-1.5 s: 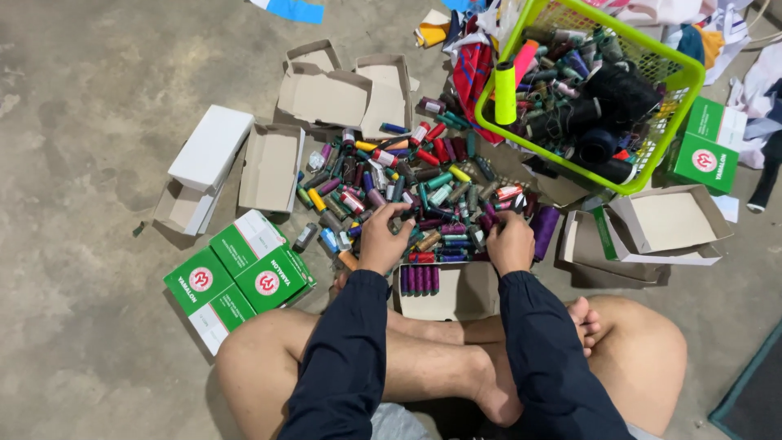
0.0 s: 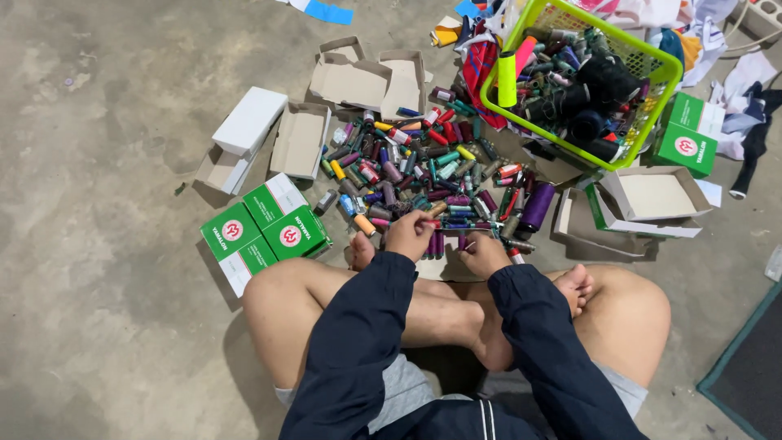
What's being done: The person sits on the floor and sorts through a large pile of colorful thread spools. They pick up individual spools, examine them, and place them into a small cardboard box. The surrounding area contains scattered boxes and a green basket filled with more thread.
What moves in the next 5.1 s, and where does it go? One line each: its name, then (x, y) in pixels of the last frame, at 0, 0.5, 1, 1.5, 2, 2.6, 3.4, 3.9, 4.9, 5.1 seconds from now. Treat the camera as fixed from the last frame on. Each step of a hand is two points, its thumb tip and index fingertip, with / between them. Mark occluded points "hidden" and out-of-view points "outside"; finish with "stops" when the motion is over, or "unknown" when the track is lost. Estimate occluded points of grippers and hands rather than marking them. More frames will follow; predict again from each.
small purple thread spool: (463, 243) (445, 241) stops
small purple thread spool: hidden hidden hidden hidden hidden (483, 211) (466, 231) (457, 242) stops
left hand: (430, 229)/(431, 223) (419, 235)/(413, 236) (413, 241)/(404, 240) (404, 242)/(406, 236) (402, 246)/(403, 242) (403, 244)/(404, 242) (405, 244)/(407, 242) (409, 242)/(404, 238) (436, 230)/(436, 228) (440, 196)/(443, 190)
right hand: (461, 252)/(466, 241) (449, 248)/(451, 235) (500, 237)/(503, 235) (494, 226)/(486, 222) (485, 228)/(486, 220) (477, 214)/(486, 206) (456, 260)/(458, 237) (454, 258)/(463, 248) (468, 235)/(472, 229) (472, 218)/(478, 213)

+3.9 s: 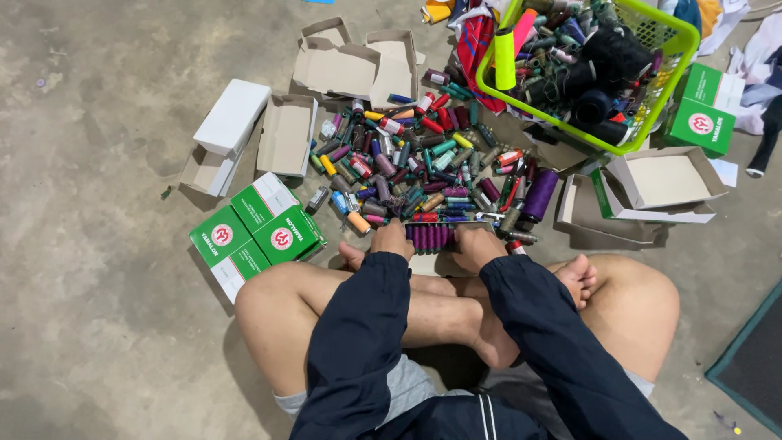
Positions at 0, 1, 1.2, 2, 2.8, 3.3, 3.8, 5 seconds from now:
left hand: (405, 239)/(400, 235) (431, 228)/(432, 225) (434, 195)/(437, 187) (395, 183)/(389, 173) (418, 183)/(411, 179) (356, 161)/(357, 153) (345, 161)/(341, 149) (366, 162)/(359, 153)
right hand: (452, 254)/(461, 243) (466, 229)/(470, 224) (469, 212)/(476, 207) (435, 186)/(431, 173) (434, 170)/(431, 162) (435, 168)/(432, 159) stops

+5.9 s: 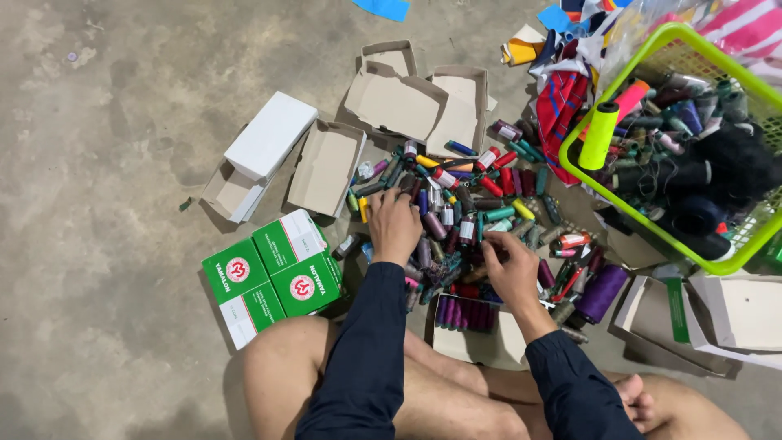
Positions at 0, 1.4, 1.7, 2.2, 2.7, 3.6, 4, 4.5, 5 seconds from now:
left hand: (415, 208)/(409, 199) (467, 239)/(468, 215) (463, 243)/(468, 218) (468, 297)/(477, 260) (448, 354)/(445, 319) outside outside outside/(525, 416) (497, 316)/(501, 300)
right hand: (486, 245)/(484, 234) (518, 239)/(530, 224) (512, 244)/(520, 230) (515, 294)/(517, 282) (522, 358)/(530, 342) outside outside (585, 411)/(590, 394) (553, 339)/(554, 327)

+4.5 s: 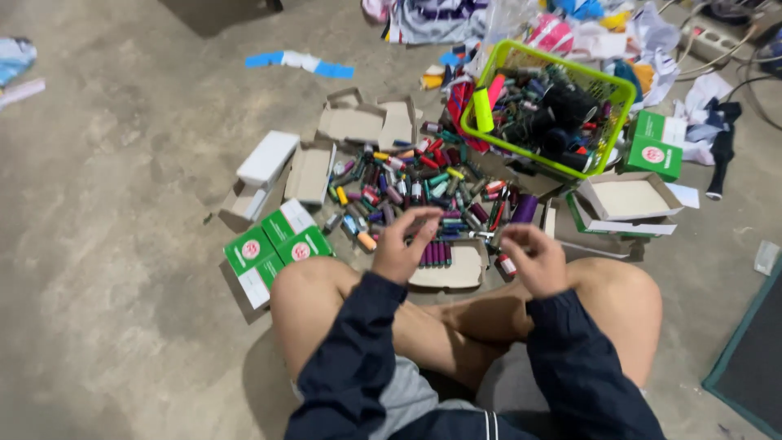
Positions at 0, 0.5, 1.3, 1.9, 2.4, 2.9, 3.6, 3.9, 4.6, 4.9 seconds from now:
tangle of loose thread: hidden hidden hidden hidden hidden (408, 195) (426, 180) (428, 177) (420, 166) (416, 172)
left hand: (437, 223)/(441, 212) (444, 219)/(444, 209) (415, 204)/(415, 197) (395, 180)/(399, 172) (387, 183)/(388, 174) (386, 197)/(395, 177) (412, 196)/(416, 196) (405, 199)/(409, 184) (381, 165)/(384, 166) (426, 201)/(426, 167)
right hand: (501, 242)/(502, 231) (497, 244)/(498, 239) (496, 256)/(495, 246) (474, 234)/(474, 224) (402, 231)/(407, 214) (413, 188)/(409, 187) (429, 157)/(426, 158) (433, 149)/(431, 150) (424, 144)/(421, 141) (420, 157)/(416, 154)

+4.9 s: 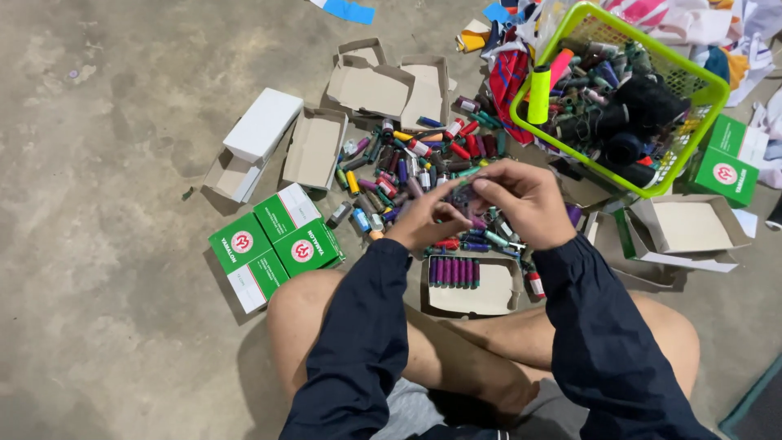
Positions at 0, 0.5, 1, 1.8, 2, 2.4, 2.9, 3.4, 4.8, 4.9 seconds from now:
red-handled thread snips: (536, 223) (536, 223) (536, 223) (536, 223) (536, 223) (545, 220) (488, 263) (480, 248) (453, 252) (448, 240)
tangle of loose thread: (462, 196) (473, 191) (460, 191) (434, 191) (436, 194) (431, 189) (427, 186) stops
large purple thread cone: (573, 216) (573, 216) (573, 216) (573, 216) (573, 216) (577, 214) (564, 229) stops
left hand: (468, 228)/(471, 183) (439, 193)/(438, 190) (458, 204)/(460, 200) (438, 183)/(421, 170) (440, 186)/(435, 184) (430, 183)/(433, 173) (421, 179)/(428, 173) stops
right hand: (476, 183)/(471, 179) (511, 182)/(511, 175) (476, 183)/(480, 175) (542, 235)/(548, 231) (525, 220)/(545, 213) (541, 210)/(552, 209) (498, 226)/(473, 250) (488, 217)/(459, 235) (456, 229)/(435, 230) (439, 233)/(439, 226)

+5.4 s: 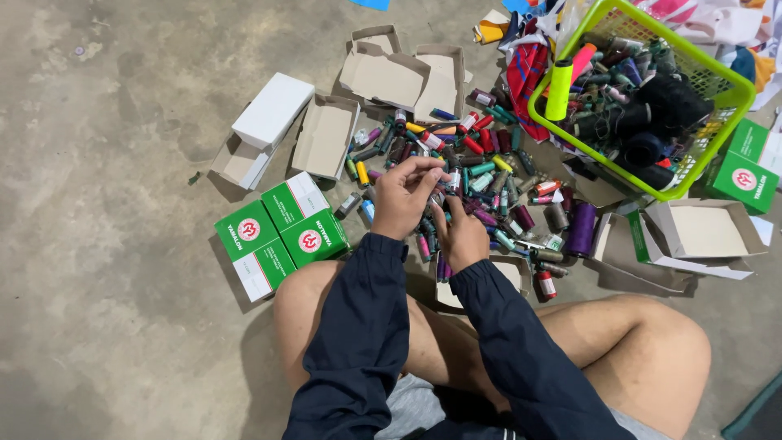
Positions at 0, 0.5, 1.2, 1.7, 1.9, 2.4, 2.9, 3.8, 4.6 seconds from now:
red-handled thread snips: (445, 218) (446, 221) (450, 237) (447, 237) (454, 245) (442, 227) (440, 212) (506, 233) (472, 217)
right hand: (429, 209)/(442, 205) (434, 211)/(445, 206) (433, 232)/(449, 233) (435, 230)/(445, 231) (440, 242)/(452, 237) (433, 222)/(445, 227) (428, 206)/(441, 205) (495, 233)/(510, 232) (464, 216)/(475, 215)

